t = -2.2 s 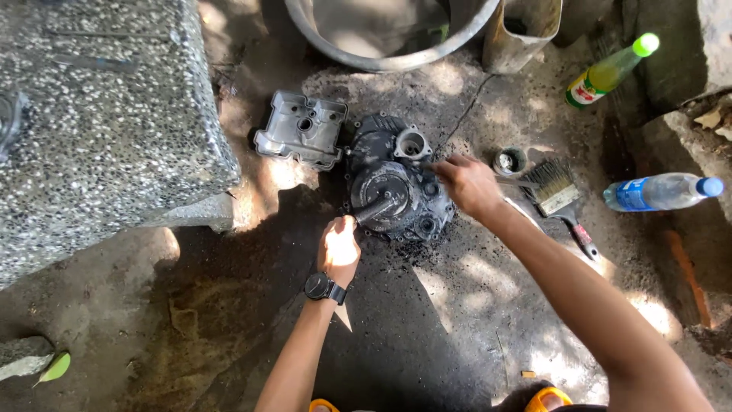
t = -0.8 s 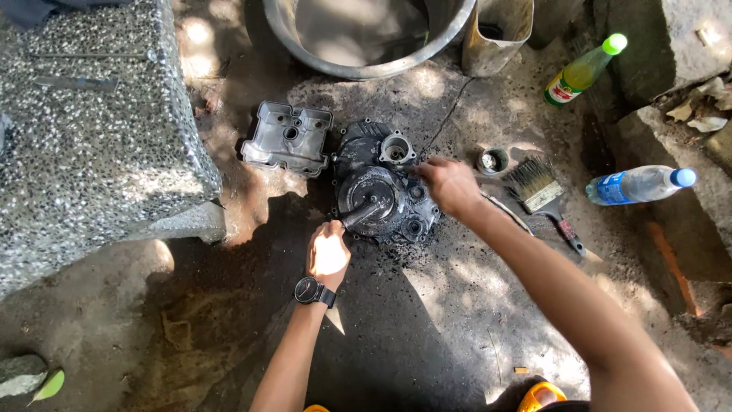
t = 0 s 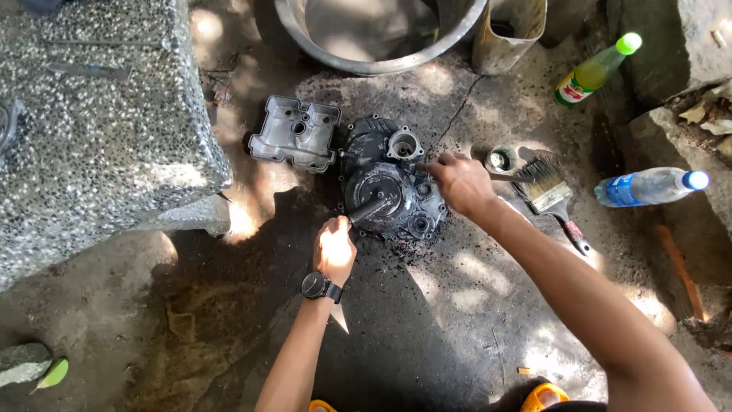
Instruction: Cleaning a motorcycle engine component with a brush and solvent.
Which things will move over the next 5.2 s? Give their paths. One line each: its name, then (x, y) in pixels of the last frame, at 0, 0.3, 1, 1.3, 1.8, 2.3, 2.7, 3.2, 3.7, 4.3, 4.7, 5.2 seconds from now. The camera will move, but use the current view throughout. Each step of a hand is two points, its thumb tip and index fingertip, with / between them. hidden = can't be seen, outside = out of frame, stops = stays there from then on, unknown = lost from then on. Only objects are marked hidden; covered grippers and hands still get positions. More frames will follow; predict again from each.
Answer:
thin dark-handled wire brush: (471, 173) (478, 171) (492, 161) (493, 159) (482, 165) (485, 159) (480, 157) (513, 160) (493, 175) (477, 184) (489, 183) (500, 211)
right hand: (433, 175)/(417, 169) (443, 175)/(423, 172) (462, 160)/(444, 157) (452, 160)/(447, 161) (446, 162)/(441, 166) (463, 159)/(455, 159) (445, 164)/(433, 160) (474, 157)/(467, 153) (452, 166)/(450, 166) (437, 180)/(436, 180) (454, 179)/(454, 181) (479, 197)/(472, 191)

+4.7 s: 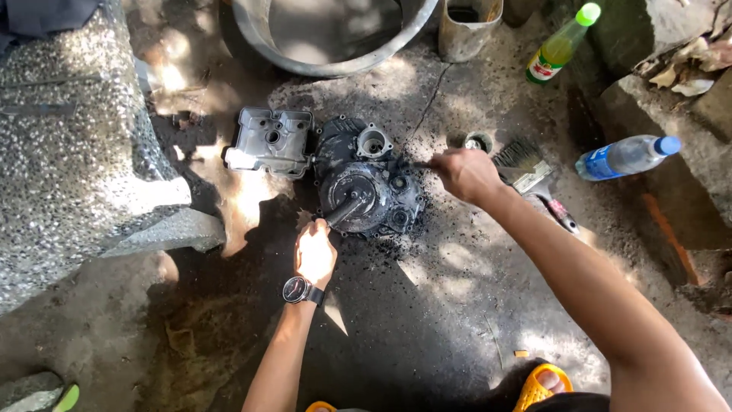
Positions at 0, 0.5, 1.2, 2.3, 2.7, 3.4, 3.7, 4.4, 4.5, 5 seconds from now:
thin dark-handled wire brush: (467, 167) (481, 194) (443, 193) (466, 208) (466, 227) (453, 238) (458, 230) (463, 242) (467, 240) (444, 221)
right hand: (431, 167)/(432, 168) (458, 182)/(451, 177) (435, 184)/(426, 184) (453, 204)/(441, 198) (454, 225)/(453, 215) (423, 218)/(421, 216) (436, 211)/(431, 211) (438, 225)/(437, 221) (442, 222)/(437, 217) (424, 211)/(420, 202)

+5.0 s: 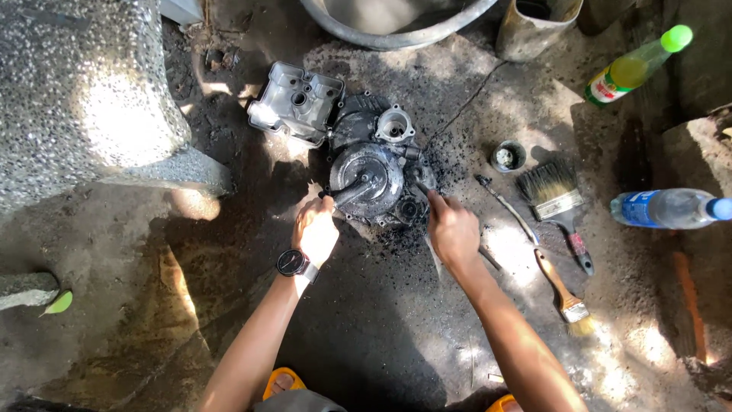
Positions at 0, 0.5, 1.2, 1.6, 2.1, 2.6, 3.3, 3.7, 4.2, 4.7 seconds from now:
thin dark-handled wire brush: (452, 221) (448, 228) (442, 211) (459, 239) (438, 254) (465, 253) (451, 245) (449, 258) (469, 255) (448, 242)
right hand: (433, 206)/(432, 195) (431, 216)/(424, 199) (429, 199)/(424, 183) (437, 217)/(434, 207) (428, 232)/(425, 220) (451, 230)/(450, 222) (440, 232)/(440, 226) (441, 240)/(439, 234) (448, 226)/(448, 224) (432, 225)/(429, 218)

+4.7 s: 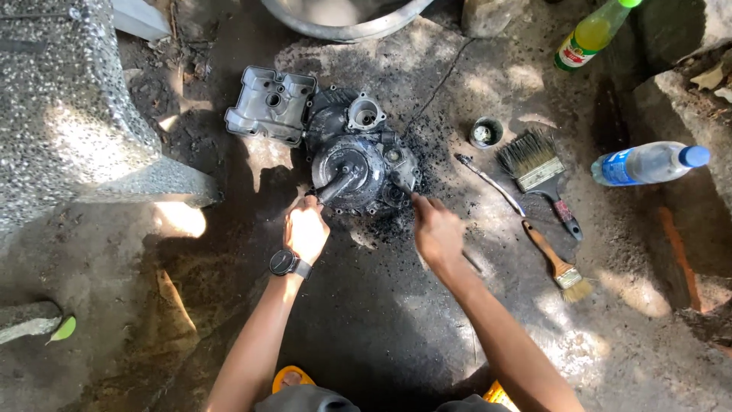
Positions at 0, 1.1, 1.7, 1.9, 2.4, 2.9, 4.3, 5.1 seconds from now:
thin dark-handled wire brush: (436, 224) (443, 243) (421, 252) (414, 258) (426, 246) (426, 245) (422, 251) (443, 222)
right hand: (418, 209)/(415, 203) (422, 231)/(413, 218) (397, 236)/(396, 228) (399, 231)/(394, 223) (411, 223)/(408, 212) (405, 220)/(406, 216) (423, 227)/(418, 232) (438, 208)/(436, 201)

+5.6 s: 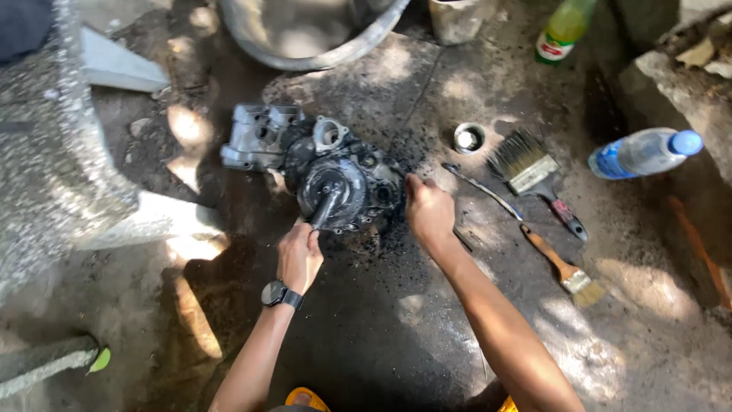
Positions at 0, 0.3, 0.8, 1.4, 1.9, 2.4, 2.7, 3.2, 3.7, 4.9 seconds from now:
dark metal engine clutch cover: (340, 176) (344, 174) (340, 175) (341, 174) (343, 173) (339, 175) (339, 176) (347, 185) (343, 199) (335, 206)
thin dark-handled wire brush: (430, 208) (436, 238) (427, 252) (441, 272) (467, 291) (433, 185) (440, 191) (443, 241) (428, 212) (408, 198)
left hand: (314, 230)/(311, 234) (304, 229)/(305, 231) (301, 227)/(300, 229) (301, 227)/(300, 227) (301, 228)/(300, 227) (298, 232)/(297, 223) (295, 231)/(294, 223) (288, 234)/(290, 224) (292, 243)/(297, 235) (282, 259)/(289, 248)
right hand: (406, 187)/(406, 181) (412, 218)/(415, 210) (402, 226)/(403, 220) (426, 267)/(426, 253) (456, 291)/(460, 279) (415, 170)/(417, 163) (416, 188)/(415, 184) (433, 235)/(432, 228) (418, 205)/(412, 195) (395, 188)/(387, 179)

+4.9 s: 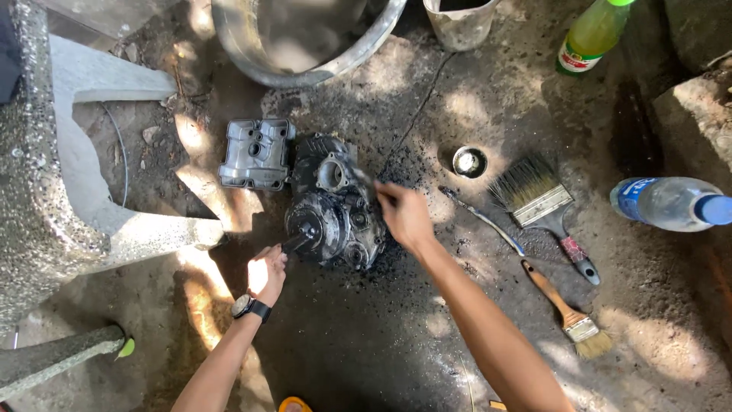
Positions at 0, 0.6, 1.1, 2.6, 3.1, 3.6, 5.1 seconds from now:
thin dark-handled wire brush: (396, 206) (392, 196) (389, 198) (423, 193) (426, 216) (438, 261) (421, 306)
left hand: (278, 257)/(285, 246) (277, 251)/(283, 249) (278, 251)/(284, 249) (287, 249)/(294, 248) (289, 257)/(299, 240) (289, 253)/(298, 245) (297, 254)/(298, 246)
right hand: (381, 195)/(375, 184) (379, 184)/(373, 173) (374, 185)/(368, 173) (397, 176)/(393, 164) (409, 208)/(404, 195) (424, 248)/(420, 236) (417, 282)/(419, 269)

